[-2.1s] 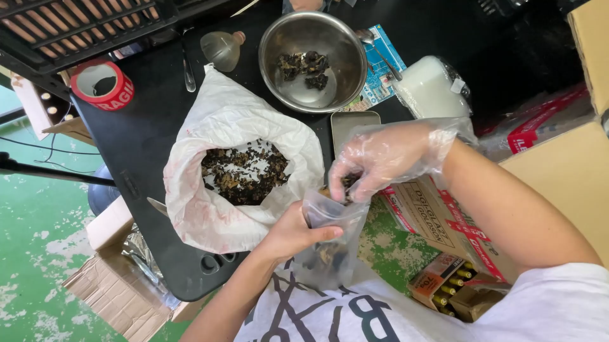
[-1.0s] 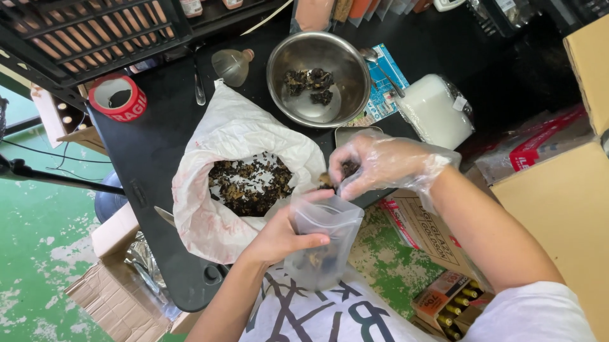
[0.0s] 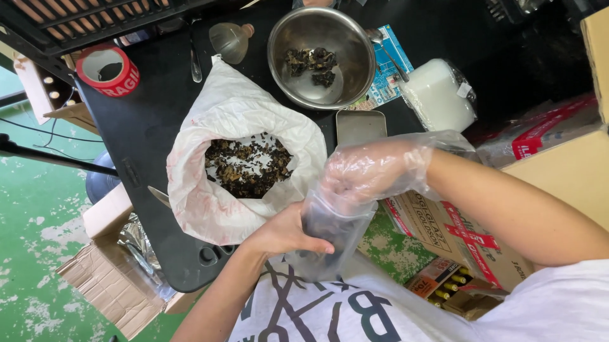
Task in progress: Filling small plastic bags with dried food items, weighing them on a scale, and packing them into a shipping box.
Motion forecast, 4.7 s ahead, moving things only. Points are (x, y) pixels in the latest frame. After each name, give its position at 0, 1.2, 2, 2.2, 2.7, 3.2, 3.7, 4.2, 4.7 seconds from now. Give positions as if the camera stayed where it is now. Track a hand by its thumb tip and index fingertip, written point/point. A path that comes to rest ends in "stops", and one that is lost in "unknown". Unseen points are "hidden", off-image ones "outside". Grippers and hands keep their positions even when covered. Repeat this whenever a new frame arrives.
small clear zip pouch: (330, 236) (329, 234) (330, 231) (331, 233) (324, 236) (339, 231) (377, 192) (382, 123) (385, 120)
left hand: (334, 255)/(341, 214) (336, 253)/(341, 217) (339, 252)/(339, 214) (339, 245)/(340, 214) (314, 193)/(331, 174) (346, 227)/(345, 190) (384, 207)/(375, 197) (388, 141)/(378, 109) (374, 146)/(357, 99)
right hand: (339, 203)/(345, 210) (346, 193)/(331, 183) (347, 197)/(332, 195) (344, 217)/(335, 216) (338, 217)/(354, 220) (339, 218)/(355, 229) (401, 182)/(390, 192) (462, 105)/(446, 99) (455, 98)/(446, 85)

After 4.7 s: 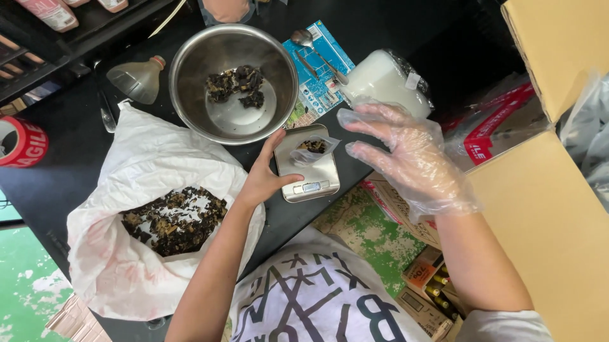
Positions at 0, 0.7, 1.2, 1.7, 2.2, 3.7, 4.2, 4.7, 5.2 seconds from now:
small clear zip pouch: (313, 150) (313, 150) (299, 163) (288, 285) (260, 323) (251, 299) (241, 291) (248, 302) (244, 308)
left hand: (306, 180)/(282, 128) (249, 195)/(246, 182) (248, 209)/(238, 186) (302, 278)/(298, 266) (284, 297)/(285, 282) (241, 263)/(244, 271) (228, 249)/(233, 258) (246, 269)/(254, 281) (252, 265)/(243, 274)
right hand: (347, 148)/(340, 127) (326, 165)/(323, 145) (302, 186)/(306, 169) (287, 246)/(302, 253) (239, 272)/(241, 277) (240, 273)/(254, 281) (250, 272)/(257, 277) (264, 271)/(259, 276) (243, 282)/(245, 289)

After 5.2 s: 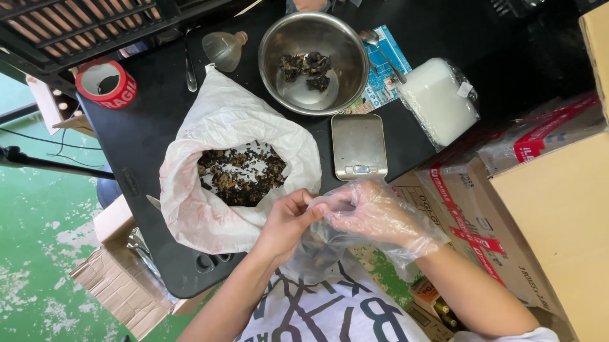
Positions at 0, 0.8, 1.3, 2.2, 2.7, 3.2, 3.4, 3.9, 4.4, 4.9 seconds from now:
small clear zip pouch: (318, 243) (302, 240) (336, 264) outside hidden hidden hidden hidden hidden hidden
left hand: (328, 207)/(319, 214) (295, 196)/(290, 206) (362, 264)/(340, 249) outside outside outside outside outside outside outside
right hand: (326, 216)/(324, 223) (332, 223)/(343, 236) (366, 241)/(371, 248) outside outside outside outside outside outside outside

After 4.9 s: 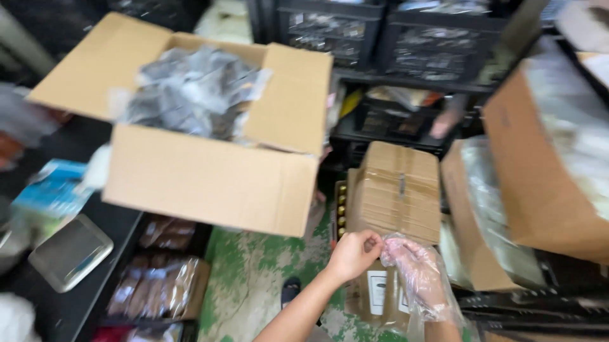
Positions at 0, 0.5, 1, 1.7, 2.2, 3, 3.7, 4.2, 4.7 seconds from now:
stack of empty plastic pouches: (206, 20) (206, 20) (206, 20) (206, 20) (220, 22) (198, 37) (196, 17) (182, 3) outside
clear plastic outer wrapper: (206, 20) (206, 20) (206, 20) (206, 20) (220, 22) (198, 39) (196, 19) (182, 5) (179, 1)
left hand: (380, 245)/(381, 249) (278, 224)/(270, 225) (143, 173)/(141, 171) (194, 51)/(194, 40) (200, 66)/(199, 58) (194, 42)/(198, 31) (181, 50)/(181, 14) (175, 31)/(170, 7) (178, 33)/(168, 10)
right hand: (392, 246)/(384, 246) (260, 215)/(257, 223) (111, 160)/(116, 159) (192, 37)/(194, 43) (218, 40)/(221, 41) (212, 62)/(207, 67) (223, 75)/(215, 81) (219, 50)/(218, 50) (191, 47)/(205, 29)

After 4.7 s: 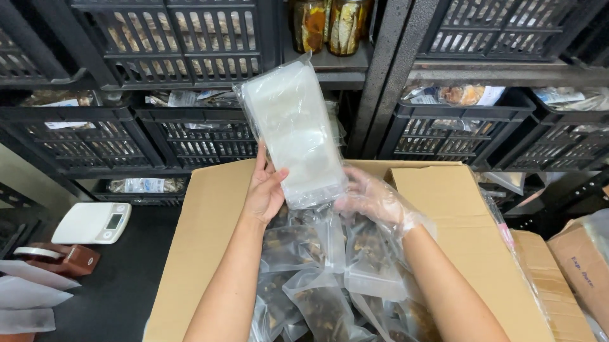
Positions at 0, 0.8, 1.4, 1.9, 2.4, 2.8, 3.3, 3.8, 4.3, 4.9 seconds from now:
stack of empty plastic pouches: (296, 136) (272, 141) (226, 190) (137, 255) (35, 328) outside (37, 325) (67, 339) outside outside
clear plastic outer wrapper: (296, 138) (274, 143) (226, 201) (145, 260) (61, 326) outside (29, 329) (51, 336) outside outside
left hand: (285, 171)/(263, 140) (268, 156)/(254, 133) (171, 185)/(219, 151) (77, 280)/(130, 196) outside/(3, 259) outside outside/(59, 255) outside/(9, 326) unknown
right hand: (336, 207)/(334, 169) (331, 192)/(326, 175) (324, 248)/(317, 240) (254, 291)/(258, 304) (238, 303)/(229, 315) outside (206, 316)/(201, 285) (197, 303)/outside outside outside

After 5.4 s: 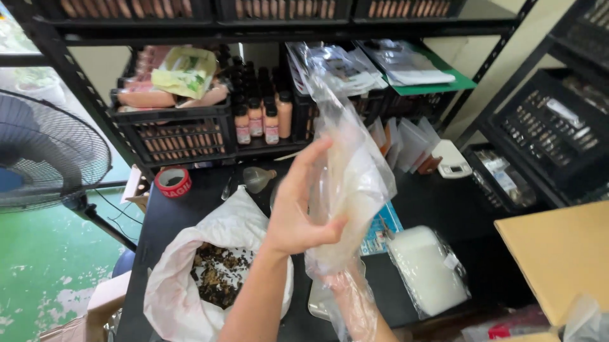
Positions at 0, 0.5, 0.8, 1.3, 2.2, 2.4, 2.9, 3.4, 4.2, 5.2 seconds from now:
stack of empty plastic pouches: (349, 195) (325, 198) (275, 200) (251, 210) (223, 217) (243, 208) (227, 189) (214, 197) (228, 237) (202, 193)
clear plastic outer wrapper: (351, 176) (331, 172) (285, 173) (267, 158) (214, 171) (224, 176) (162, 138) (170, 146) (93, 115) (155, 193)
left hand: (345, 221)/(326, 139) (305, 206)/(302, 138) (226, 199)/(223, 137) (167, 192)/(167, 120) (152, 184)/(197, 137) (205, 187)/(178, 207) (154, 160)/(175, 171) (160, 169)/(178, 161) (13, 145)/(116, 97) (147, 215)/(145, 207)
right hand: (377, 232)/(353, 228) (366, 247)/(343, 239) (316, 261)/(299, 250) (301, 260)/(293, 244) (259, 252)/(264, 227) (252, 252)/(263, 218) (246, 247)/(252, 226) (233, 240)/(234, 212) (237, 255)/(228, 223) (207, 206)/(222, 206)

